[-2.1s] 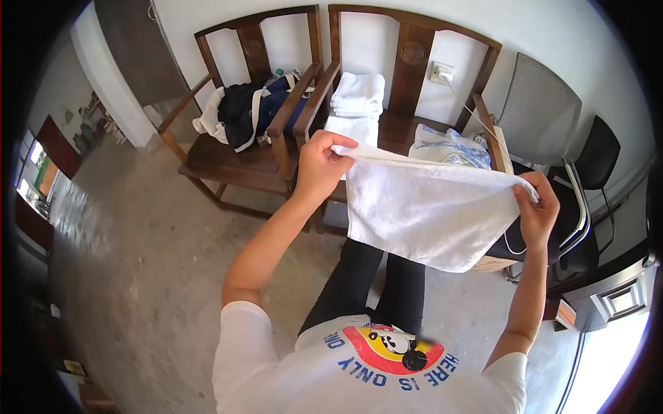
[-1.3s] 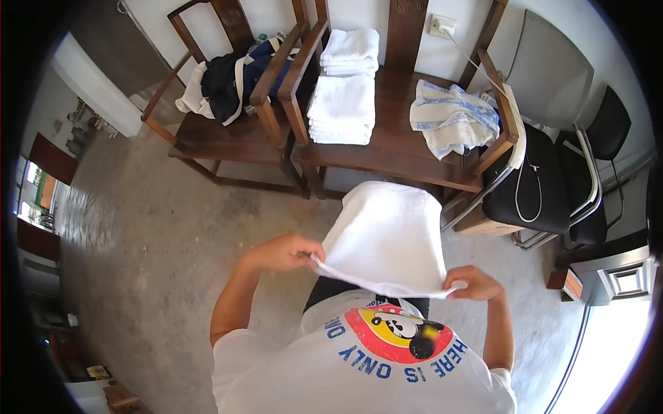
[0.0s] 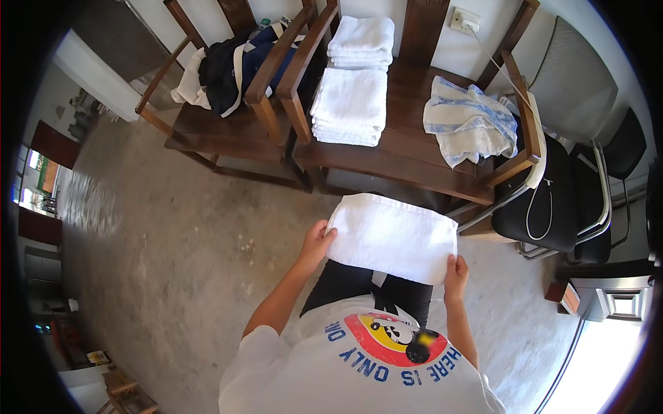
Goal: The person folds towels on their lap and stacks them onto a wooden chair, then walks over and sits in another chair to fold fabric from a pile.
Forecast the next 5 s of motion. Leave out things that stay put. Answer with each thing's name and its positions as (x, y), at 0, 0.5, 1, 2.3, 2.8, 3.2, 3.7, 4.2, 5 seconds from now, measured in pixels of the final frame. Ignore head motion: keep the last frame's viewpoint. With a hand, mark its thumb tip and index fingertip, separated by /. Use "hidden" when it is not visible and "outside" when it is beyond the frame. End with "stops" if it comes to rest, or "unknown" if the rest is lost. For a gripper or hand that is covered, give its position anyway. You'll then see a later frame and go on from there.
white towel: (392, 238) (390, 249) (392, 244) (386, 241) (385, 250) (386, 250) (392, 251) (399, 246) (398, 239)
left hand: (337, 231)/(335, 230) (332, 248)/(330, 246) (387, 251)/(393, 224) (369, 270)/(374, 246) (350, 253)/(347, 229) (337, 227)/(343, 233) (349, 238)/(347, 218) (395, 245)/(391, 220) (401, 245)/(398, 211)
right hand: (451, 256)/(448, 268) (445, 267)/(443, 272) (397, 252)/(409, 227) (406, 278)/(409, 257) (434, 273)/(446, 256) (445, 259)/(438, 256) (448, 267)/(444, 249) (397, 261)/(412, 225) (414, 256)/(412, 220)

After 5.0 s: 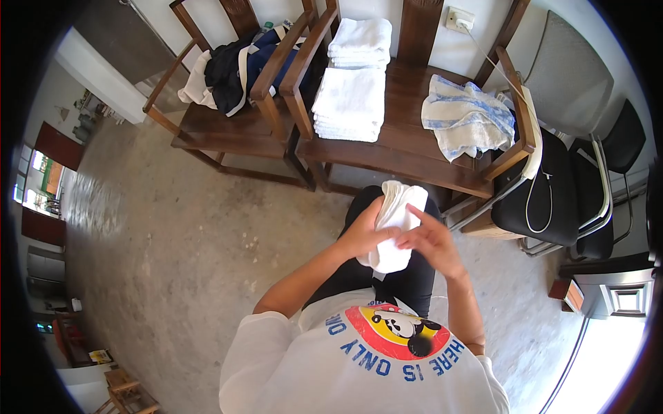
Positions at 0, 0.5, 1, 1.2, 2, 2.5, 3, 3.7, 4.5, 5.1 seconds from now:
white towel: (396, 226) (399, 192) (369, 75) (354, 84) stops
blue and cream patterned towel: (467, 117) (467, 117) (467, 117) (467, 117) (467, 117) (467, 117) (467, 117) (490, 99) (414, 217) (404, 186)
left hand: (399, 231)/(395, 200) (386, 186)/(387, 167) (348, 73)/(336, 51) (333, 81)/(326, 67) (359, 82)/(350, 62) (376, 98)/(366, 74) (378, 99)/(367, 75) (408, 184)/(407, 167) (405, 236)/(399, 208) (303, 164)/(315, 153)
right hand: (412, 242)/(409, 207) (418, 208)/(413, 196) (387, 85)/(386, 77) (368, 86)/(371, 88) (390, 115)/(394, 108) (389, 141)/(392, 124) (453, 140)/(447, 118) (494, 105)/(499, 91) (424, 228)/(413, 218) (532, 205)/(519, 196)

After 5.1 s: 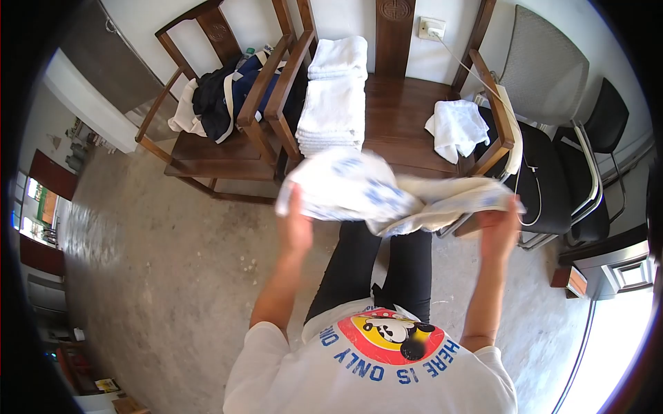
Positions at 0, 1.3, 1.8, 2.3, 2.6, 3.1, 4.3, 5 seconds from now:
blue and cream patterned towel: (388, 197) (379, 250) (395, 215) (394, 223) (394, 221) (394, 220) (394, 165) (376, 246)
left hand: (291, 185)/(301, 174) (255, 255)/(272, 247) (391, 227)/(396, 219) (395, 240)/(394, 222) (406, 249)/(399, 224) (389, 227)/(399, 215) (273, 140)/(289, 113) (313, 267)/(314, 259)
right hand: (514, 199)/(501, 192) (501, 293)/(495, 286) (403, 248)/(405, 223) (394, 247)/(396, 223) (387, 252)/(389, 224) (397, 250)/(400, 219) (518, 185)/(523, 168) (431, 300)/(431, 298)

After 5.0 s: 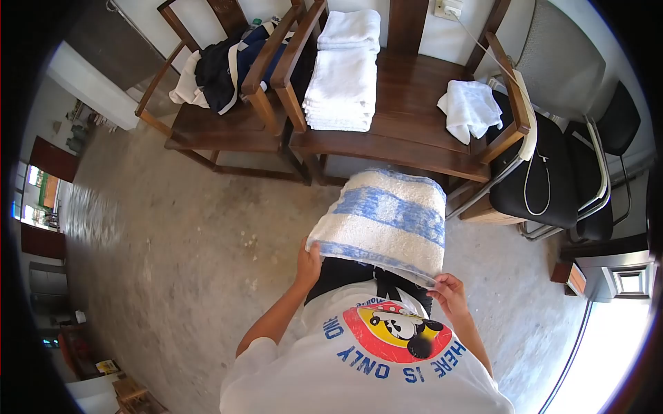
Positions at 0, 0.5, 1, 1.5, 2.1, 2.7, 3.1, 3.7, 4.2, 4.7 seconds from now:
blue and cream patterned towel: (383, 224) (386, 238) (384, 240) (394, 221) (422, 152) (424, 162) (414, 187) (409, 177) (432, 155) (401, 230)
left hand: (316, 242)/(317, 234) (316, 265)/(312, 258) (345, 187)/(350, 187) (333, 171)/(328, 164) (317, 103)/(319, 96) (416, 154)/(410, 142) (423, 171)/(415, 151) (401, 154)/(402, 138) (399, 119)/(400, 106) (355, 257)/(366, 252)
right hand: (437, 283)/(437, 281) (443, 285)/(438, 287) (448, 204)/(438, 205) (487, 203)/(484, 204) (533, 156)/(531, 153) (426, 170)/(435, 159) (428, 176)/(431, 157) (459, 185)/(469, 162) (483, 154)/(495, 135) (409, 291)/(408, 279)

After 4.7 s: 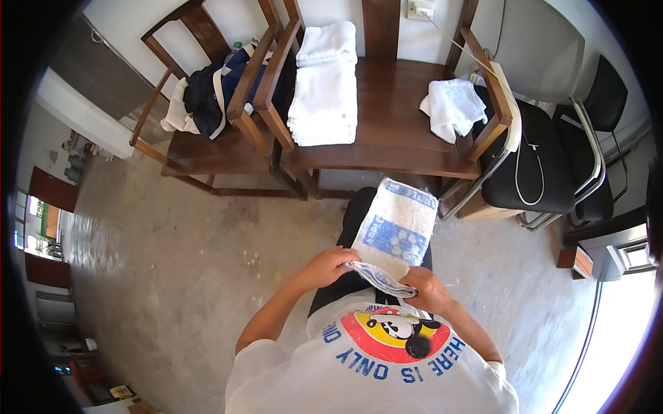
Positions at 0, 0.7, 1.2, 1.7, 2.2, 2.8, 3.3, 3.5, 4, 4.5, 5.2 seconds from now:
blue and cream patterned towel: (394, 236) (394, 241) (399, 209) (396, 220) (398, 198) (426, 131) (383, 71) stops
white towel: (454, 107) (454, 107) (454, 107) (454, 107) (454, 107) (454, 107) (454, 107) (454, 107) (454, 102) (398, 193) (383, 202)
left hand: (351, 267)/(360, 260) (376, 239)/(366, 230) (368, 203)/(362, 179) (360, 213)/(358, 200) (355, 185)/(378, 182) (378, 201)/(371, 179) (380, 199)/(377, 182) (381, 199)/(378, 182) (382, 205)/(380, 189) (369, 171)/(391, 165) (380, 218)/(386, 201)
right hand: (407, 295)/(403, 283) (414, 256)/(420, 256) (432, 215)/(444, 193) (433, 216)/(436, 201) (434, 179)/(429, 173) (441, 120)/(432, 111) (422, 77)/(430, 71) (431, 108)/(440, 92) (453, 99)/(455, 99) (439, 215)/(432, 214) (383, 231)/(390, 224)

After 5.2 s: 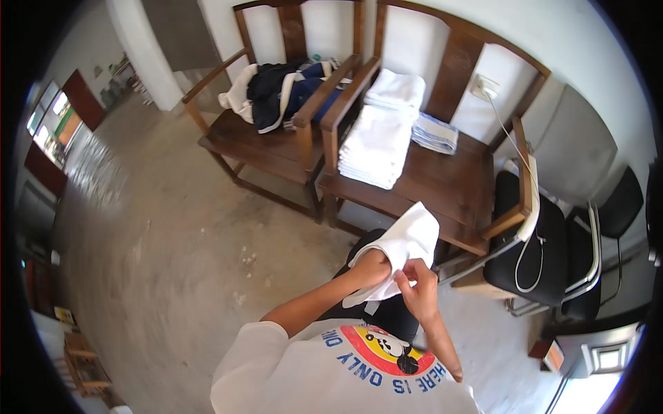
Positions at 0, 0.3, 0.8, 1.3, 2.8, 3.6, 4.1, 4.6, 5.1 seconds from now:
white towel: (402, 250) (401, 249) (399, 253) (399, 253) (371, 273) (391, 266) (379, 283) (390, 271) (392, 271)
left hand: (398, 263)/(408, 251) (395, 288)/(399, 284) (388, 300)/(388, 295) (401, 296)/(396, 293) (275, 231)/(284, 226) (246, 210)/(259, 207) (263, 215)/(270, 213) (402, 278)/(402, 275) (397, 278)/(406, 265)
right hand: (399, 275)/(407, 271) (400, 283)/(409, 285) (392, 295)/(402, 296) (399, 296)/(397, 294) (431, 325)/(429, 321) (532, 320)/(528, 313) (508, 324)/(506, 322) (402, 277)/(409, 268) (403, 281)/(410, 271)

